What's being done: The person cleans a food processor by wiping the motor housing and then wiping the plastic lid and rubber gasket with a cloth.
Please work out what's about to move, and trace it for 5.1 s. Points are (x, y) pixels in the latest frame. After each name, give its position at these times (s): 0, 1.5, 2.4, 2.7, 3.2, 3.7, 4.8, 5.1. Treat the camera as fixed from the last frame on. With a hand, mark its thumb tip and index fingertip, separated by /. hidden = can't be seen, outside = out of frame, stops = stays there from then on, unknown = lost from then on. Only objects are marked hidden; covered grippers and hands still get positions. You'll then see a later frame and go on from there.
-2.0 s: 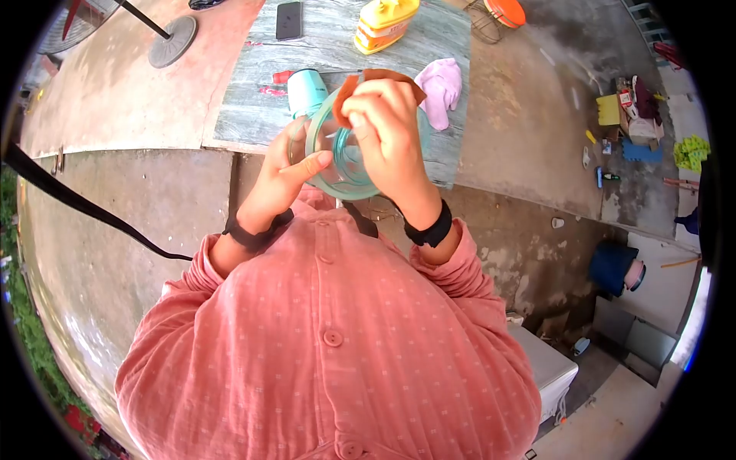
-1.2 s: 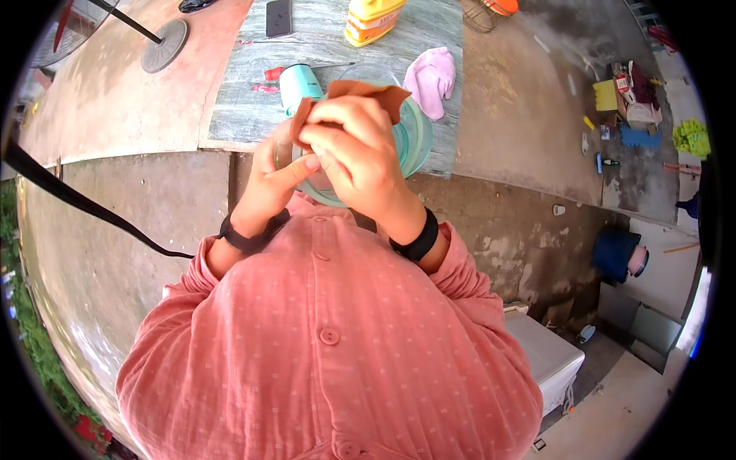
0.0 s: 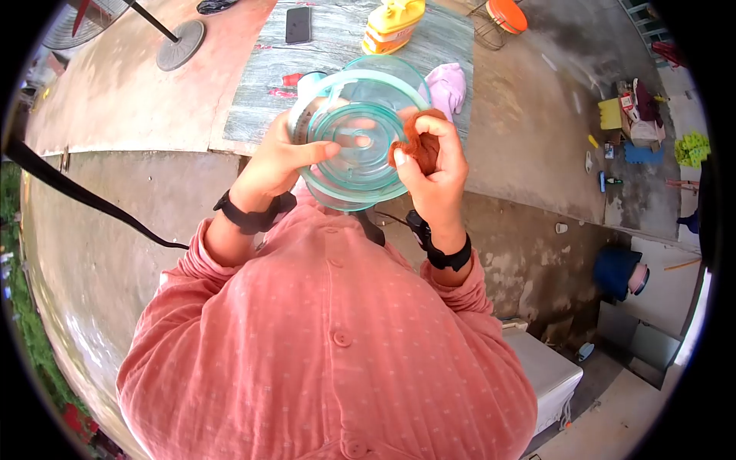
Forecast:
clear teal plastic lid: (358, 140) (371, 119) (359, 124) (364, 138) (356, 143) (363, 125) (377, 131) (370, 84)
brown cleaning cloth: (421, 145) (434, 110) (411, 129) (411, 121) (398, 113) (418, 132) (450, 126) (424, 152)
white rubber gasket ring: (359, 139) (371, 119) (359, 124) (365, 138) (356, 143) (367, 124) (377, 131) (371, 82)
left hand: (335, 142)/(343, 98) (347, 139)/(353, 94) (338, 133)/(332, 94) (349, 142)/(356, 102) (340, 152)/(349, 118) (334, 134)/(341, 99) (358, 143)/(363, 110) (340, 102)/(340, 70)
right hand: (393, 155)/(409, 128) (416, 116)/(423, 92) (398, 132)/(415, 108) (401, 135)/(398, 116) (391, 133)/(384, 105) (401, 140)/(424, 107) (408, 131)/(421, 96) (431, 164)/(437, 129)

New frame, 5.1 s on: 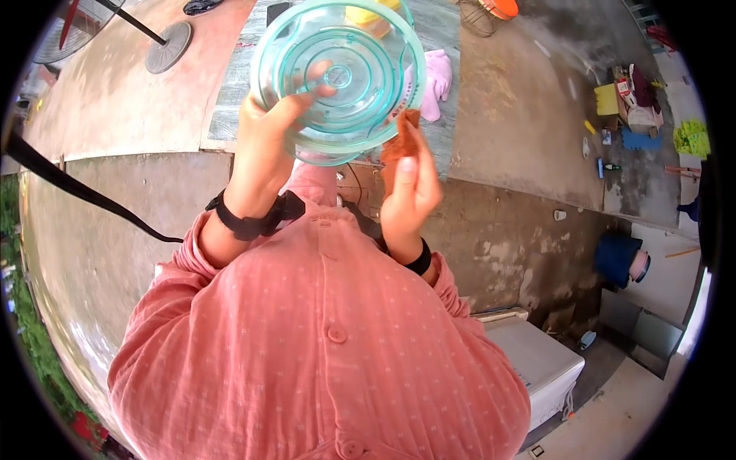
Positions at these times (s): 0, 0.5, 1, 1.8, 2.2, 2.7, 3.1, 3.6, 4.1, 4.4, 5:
clear teal plastic lid: (338, 78) (358, 132) (340, 166) (333, 173) (340, 174) (345, 150) (332, 121) (338, 102) (362, 125) (360, 88) (372, 162)
brown cleaning cloth: (400, 145) (437, 129) (396, 154) (394, 143) (396, 148) (391, 114) (389, 123) (409, 117) (414, 100) (422, 126) (403, 112)
white rubber gasket ring: (338, 76) (359, 132) (342, 166) (333, 176) (340, 174) (345, 150) (332, 122) (338, 102) (362, 127) (362, 88) (372, 162)
left hand: (306, 99)/(307, 67) (326, 137)/(340, 111) (314, 164)/(329, 140) (326, 160)/(322, 131) (330, 167)/(338, 135) (351, 138)/(335, 114) (331, 107)/(323, 91) (320, 91)/(307, 79) (343, 116)/(335, 90) (344, 80)/(326, 65) (374, 153)/(369, 125)
right hand: (408, 157)/(414, 120) (463, 114)/(446, 89) (394, 125)/(374, 145) (403, 131)/(379, 141) (391, 143)/(389, 163) (384, 109)/(381, 125) (391, 115)/(387, 128) (412, 113)/(407, 113) (398, 91)/(410, 108) (408, 113)/(413, 126) (391, 115)/(403, 120)

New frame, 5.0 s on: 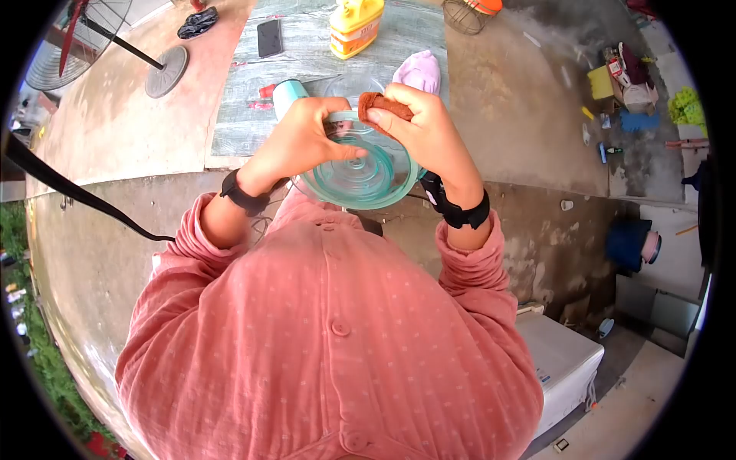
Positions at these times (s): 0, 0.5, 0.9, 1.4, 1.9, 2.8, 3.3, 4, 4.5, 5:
clear teal plastic lid: (358, 161) (346, 169) (347, 161) (344, 146) (347, 183) (348, 152) (343, 126) (334, 125) (327, 130) (338, 141)
brown cleaning cloth: (382, 110) (387, 121) (388, 120) (396, 134) (373, 148) (407, 133) (414, 135) (392, 136) (387, 136) (400, 124)
white rubber gasket ring: (358, 161) (346, 169) (348, 161) (344, 147) (347, 183) (348, 153) (343, 128) (334, 127) (327, 132) (339, 144)
left hand: (360, 153)/(353, 127) (345, 164)/(339, 140) (345, 153)/(335, 130) (335, 131)/(329, 111) (339, 173)/(338, 147) (340, 141)/(332, 119) (329, 114)/(319, 99) (316, 124)/(316, 101) (307, 123)/(304, 98) (323, 136)/(324, 109)
right hand: (370, 114)/(383, 118) (389, 109)/(375, 112) (377, 116)/(373, 126) (389, 133)/(393, 113) (361, 156)/(370, 157) (402, 124)/(397, 124) (416, 122)/(408, 118) (381, 120)/(374, 124) (380, 143)/(394, 100) (385, 126)/(387, 111)

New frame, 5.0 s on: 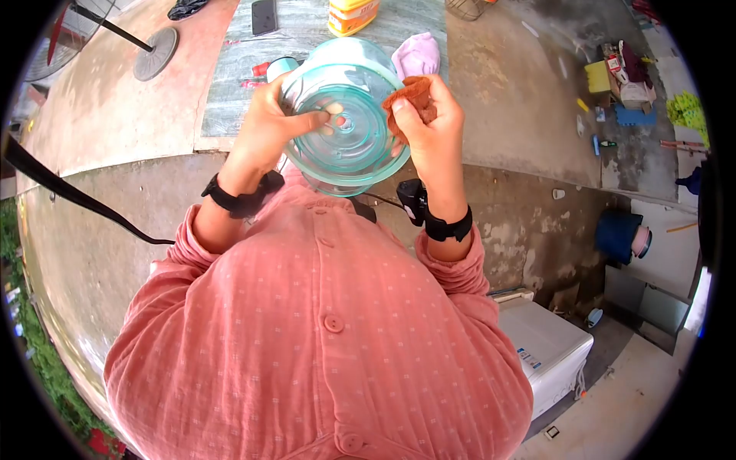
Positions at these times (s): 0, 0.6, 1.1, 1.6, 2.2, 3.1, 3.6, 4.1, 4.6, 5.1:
clear teal plastic lid: (345, 121) (333, 99) (349, 108) (334, 92) (343, 55) (318, 73) (315, 73) (295, 59) (328, 66) (340, 67)
brown cleaning cloth: (411, 105) (399, 118) (431, 93) (394, 72) (388, 117) (366, 104) (429, 80) (380, 104) (405, 113) (419, 106)
white rubber gasket ring: (345, 123) (333, 99) (349, 107) (334, 92) (343, 55) (320, 73) (315, 73) (300, 58) (332, 67) (342, 68)
left hand: (329, 115)/(330, 86) (313, 99)/(313, 76) (313, 110)/(322, 82) (300, 91)/(315, 76) (313, 64)/(322, 52) (292, 90)/(292, 62) (287, 91)/(291, 72) (275, 80)/(271, 49) (305, 91)/(303, 50) (308, 83)/(308, 53)
right hand: (396, 106)/(398, 90) (383, 132)/(402, 90) (457, 85)/(429, 63) (392, 98)/(388, 75) (366, 117)/(372, 103) (372, 85)/(377, 59) (447, 60)/(442, 62) (374, 112)/(391, 81) (407, 91)/(400, 90) (418, 83)/(404, 80)

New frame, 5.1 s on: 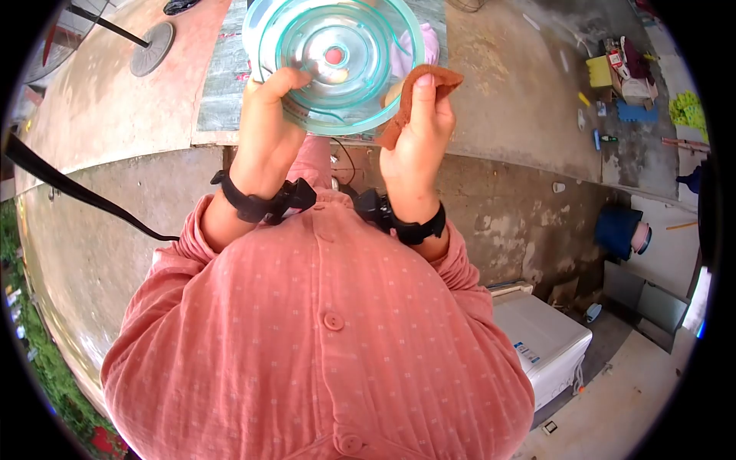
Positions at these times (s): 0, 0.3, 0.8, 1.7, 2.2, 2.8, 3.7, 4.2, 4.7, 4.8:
clear teal plastic lid: (335, 59) (335, 47) (323, 47) (314, 83) (338, 103) (334, 100) (318, 121) (321, 110) (315, 102) (314, 100)
brown cleaning cloth: (416, 98) (383, 104) (391, 103) (392, 119) (489, 105) (397, 105) (406, 113) (398, 87) (382, 78) (380, 77)
white rubber gasket ring: (337, 60) (339, 49) (328, 48) (315, 80) (342, 99) (334, 103) (320, 120) (323, 111) (317, 102) (316, 100)
left hand: (302, 75)/(302, 45) (306, 67)/(311, 41) (288, 72)/(291, 35) (275, 101)/(295, 53) (328, 120)/(289, 122) (306, 127)/(299, 122) (288, 113)/(289, 91) (307, 106)/(302, 92) unknown
right hand: (415, 74)/(401, 71) (382, 91)/(376, 90) (392, 89)/(376, 94) (386, 97)/(376, 117) (544, 99)/(506, 91) (394, 115)/(412, 62) (420, 104)/(420, 91) (385, 94)/(396, 73) (380, 84)/(382, 65) (379, 83)/(380, 65)

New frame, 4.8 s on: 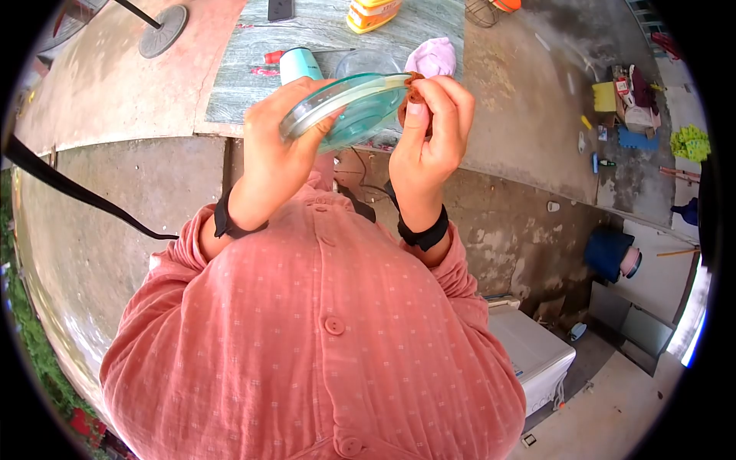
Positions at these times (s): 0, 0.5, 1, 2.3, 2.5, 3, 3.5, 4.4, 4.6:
clear teal plastic lid: (346, 109) (356, 107) (356, 117) (374, 114) (366, 120) (353, 117) (349, 121) (320, 85) (261, 83)
brown cleaning cloth: (413, 94) (378, 96) (401, 100) (470, 125) (465, 136) (447, 121) (438, 130) (420, 152) (438, 137)
white rubber gasket ring: (347, 109) (356, 110) (357, 120) (376, 111) (369, 120) (357, 117) (353, 122) (365, 131) (391, 116)
left hand: (342, 110)/(331, 86) (334, 112)/(336, 98) (353, 115)/(344, 102) (339, 87)/(339, 80) (332, 110)/(331, 92) (322, 114)/(315, 92) (319, 115)/(310, 91) (273, 60)/(302, 54) (225, 79)/(234, 70)
right hand: (410, 100)/(415, 83) (325, 129)/(322, 113) (364, 119)/(365, 102) (452, 111)/(467, 94) (439, 116)/(457, 95) (424, 106)/(438, 95) (423, 123)/(434, 114) (432, 124)/(430, 123) (448, 107)/(444, 107)

